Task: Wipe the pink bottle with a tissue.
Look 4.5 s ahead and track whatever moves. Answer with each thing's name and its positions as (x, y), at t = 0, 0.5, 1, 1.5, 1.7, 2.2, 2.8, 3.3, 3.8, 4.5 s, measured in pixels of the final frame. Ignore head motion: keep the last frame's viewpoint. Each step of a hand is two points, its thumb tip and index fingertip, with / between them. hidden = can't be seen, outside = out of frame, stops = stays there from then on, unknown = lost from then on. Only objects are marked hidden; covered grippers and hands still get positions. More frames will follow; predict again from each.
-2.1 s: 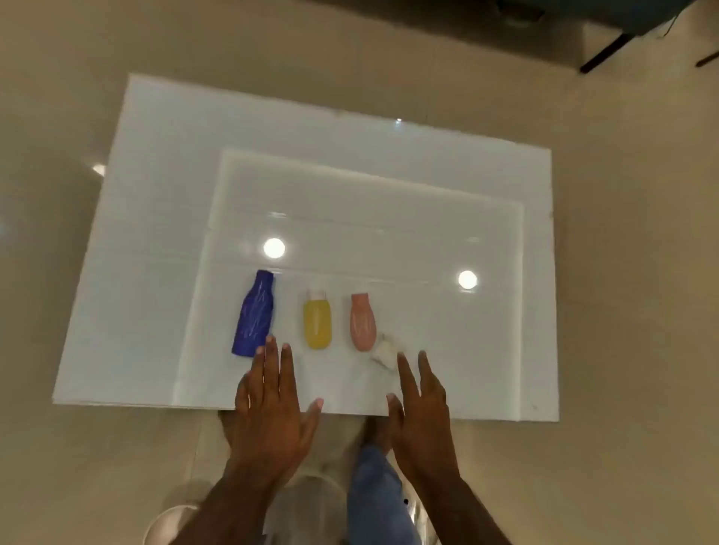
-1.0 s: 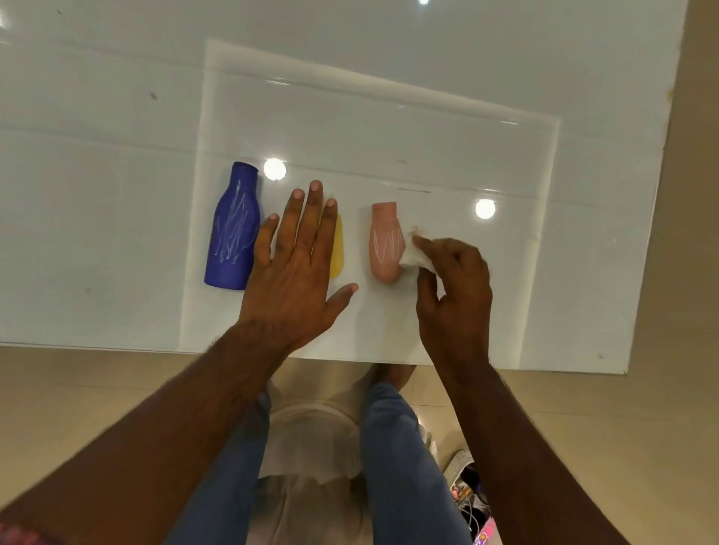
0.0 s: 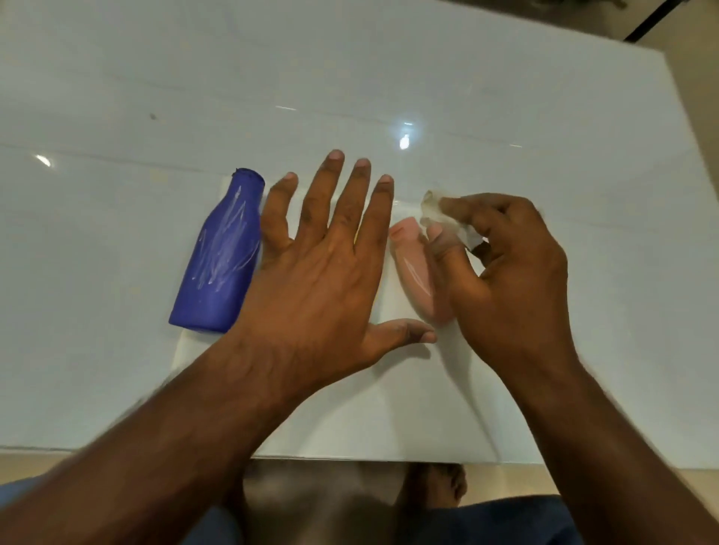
pink bottle: (421, 272) (441, 289) (406, 292) (453, 301) (456, 358) (400, 296) (399, 334) (377, 277) (420, 289) (397, 286)
crumpled white tissue: (447, 220) (478, 260) (425, 332) (515, 376) (530, 334) (417, 253) (433, 306) (383, 371) (484, 252) (511, 406)
left hand: (436, 327)/(381, 183) (479, 327)/(432, 209) (468, 386)/(419, 248) (562, 490)/(463, 224) outside/(458, 273) (460, 437)/(371, 200) (457, 454)/(406, 226) (437, 413)/(365, 187) (487, 447)/(398, 189) (488, 433)/(394, 218)
right hand: (442, 224)/(450, 200) (477, 262)/(483, 225) (452, 330)/(428, 314) (624, 349)/(518, 326) (596, 357)/(506, 314) (563, 208)/(426, 259) (466, 346)/(412, 307) (447, 355)/(388, 357) (603, 250)/(468, 233) outside/(564, 337)

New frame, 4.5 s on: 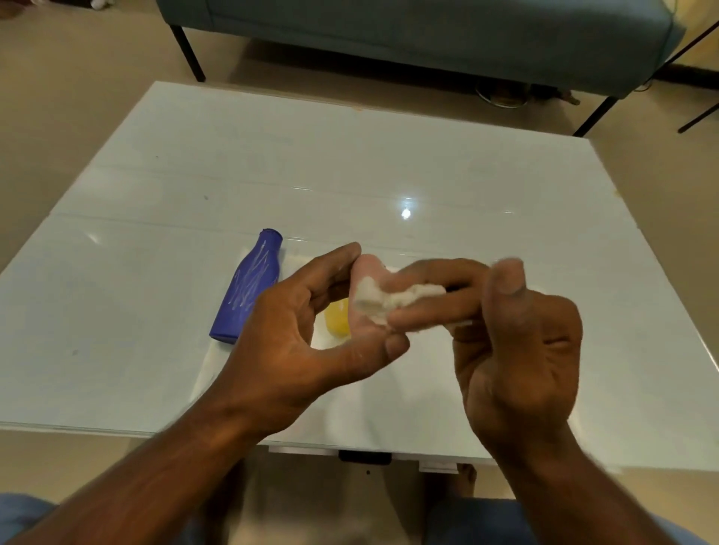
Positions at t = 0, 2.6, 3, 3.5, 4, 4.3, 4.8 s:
pink bottle: (368, 294) (360, 295) (366, 303) (389, 321) (378, 323) (370, 315) (364, 323)
crumpled white tissue: (388, 300) (413, 279) (409, 284) (409, 279) (394, 287) (392, 294) (388, 306)
left hand: (398, 341)/(363, 248) (373, 324)/(383, 268) (414, 303)/(410, 278) (415, 377)/(390, 261) (416, 405)/(356, 236) (414, 390)/(361, 239) (409, 387)/(361, 251)
right hand: (520, 256)/(415, 276) (416, 288)/(415, 272) (413, 293)/(416, 278) (426, 282)/(409, 271) (406, 288)/(393, 272) (383, 310)/(368, 294) (370, 307)/(360, 272)

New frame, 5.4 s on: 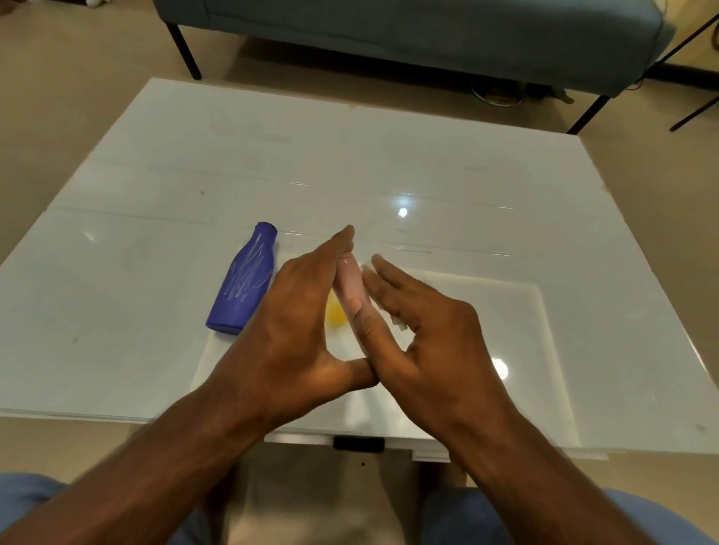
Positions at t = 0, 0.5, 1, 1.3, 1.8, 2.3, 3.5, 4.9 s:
pink bottle: (352, 292) (336, 281) (364, 299) (353, 285) (368, 312) (357, 296) hidden (343, 319)
left hand: (393, 370)/(353, 242) (388, 348)/(335, 227) (400, 371)/(363, 243) (392, 333)/(332, 226) (400, 353)/(356, 245) (390, 351)/(343, 239) unknown
right hand: (355, 304)/(349, 263) (350, 299)/(341, 283) (344, 305)/(349, 307) (369, 291)/(355, 291) (373, 276)/(383, 346) (364, 298)/(359, 289) unknown

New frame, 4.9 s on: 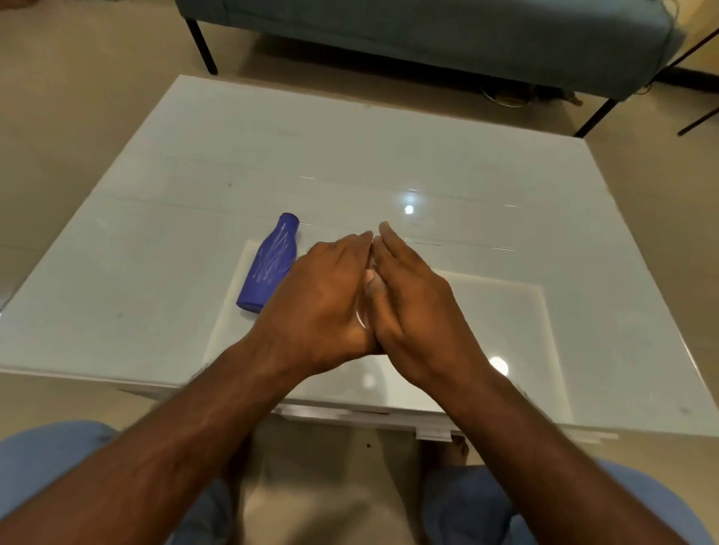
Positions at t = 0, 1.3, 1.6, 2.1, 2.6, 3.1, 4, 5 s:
pink bottle: (365, 298) (389, 312) (388, 306) (394, 278) (395, 261) (395, 252) (394, 259) (390, 255)
crumpled white tissue: hidden (394, 264) (397, 266) (417, 265) (425, 252) (417, 249) (421, 271) (440, 249)
left hand: (405, 323)/(381, 251) (417, 346)/(389, 254) (419, 345)/(384, 253) (429, 322)/(389, 226) (408, 277)/(401, 238) (408, 257)/(406, 230) (401, 269)/(399, 233) (406, 260)/(384, 223)
right hand: (370, 274)/(369, 233) (395, 271)/(398, 263) (402, 273)/(403, 269) (427, 256)/(415, 267) (433, 249)/(424, 255) (423, 247)/(419, 251) (431, 258)/(418, 261) (441, 242)/(435, 232)

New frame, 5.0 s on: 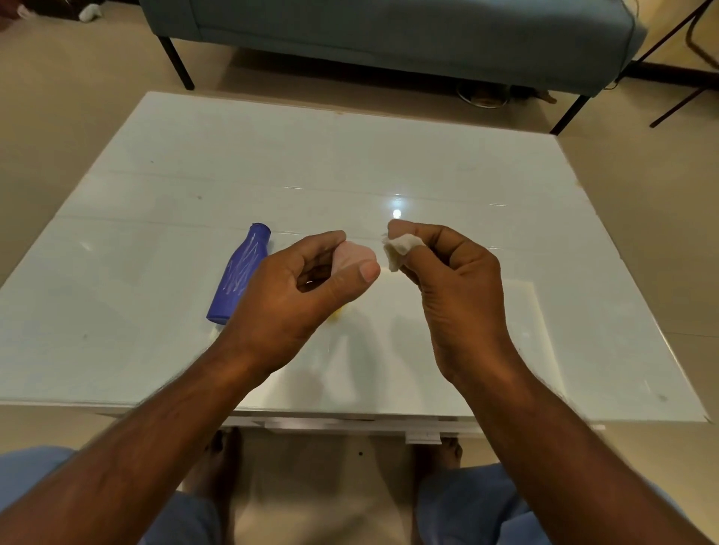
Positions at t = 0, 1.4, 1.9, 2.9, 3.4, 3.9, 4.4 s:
pink bottle: (351, 258) (328, 245) (338, 258) (335, 255) (344, 254) (334, 254) (353, 271)
crumpled white tissue: (401, 249) (353, 241) (354, 238) (368, 256) (368, 245) (365, 248) (376, 240)
left hand: (362, 262)/(346, 227) (326, 232)/(336, 222) (339, 247)/(349, 231) (355, 257)/(356, 239) (348, 250)/(348, 234) (331, 250)/(339, 230) (368, 291)/(359, 246)
right hand: (402, 243)/(395, 232) (366, 281)/(345, 226) (391, 264)/(347, 225) (394, 269)/(354, 238) (393, 262)/(362, 228) (324, 291)/(363, 213) (383, 256)/(374, 221)

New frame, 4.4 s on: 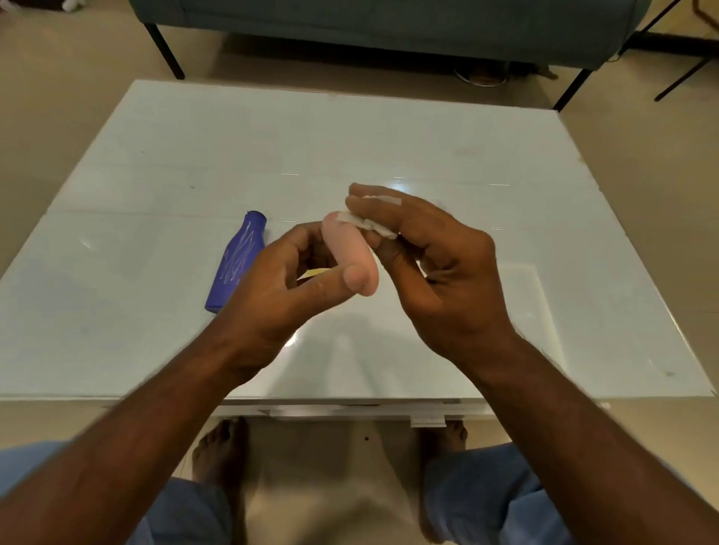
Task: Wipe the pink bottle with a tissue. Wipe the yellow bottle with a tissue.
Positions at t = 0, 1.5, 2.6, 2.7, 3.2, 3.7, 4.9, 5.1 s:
pink bottle: (351, 253) (331, 258) (298, 236) (310, 245) (350, 264) (375, 312) (394, 317) (395, 314)
crumpled white tissue: (373, 221) (367, 255) (337, 241) (336, 249) (384, 275) hidden hidden hidden
left hand: (365, 272)/(356, 229) (324, 247)/(340, 234) (289, 217)/(318, 218) (307, 225)/(319, 223) (350, 236)/(370, 258) (319, 274)/(311, 242) (356, 300)/(345, 282) (383, 334)/(380, 313)
right hand: (381, 238)/(370, 202) (329, 273)/(344, 229) (341, 295)/(343, 208) (346, 297)/(347, 212) (353, 280)/(353, 243) (383, 322)/(364, 286) (431, 293)/(415, 293) (429, 297)/(415, 294)

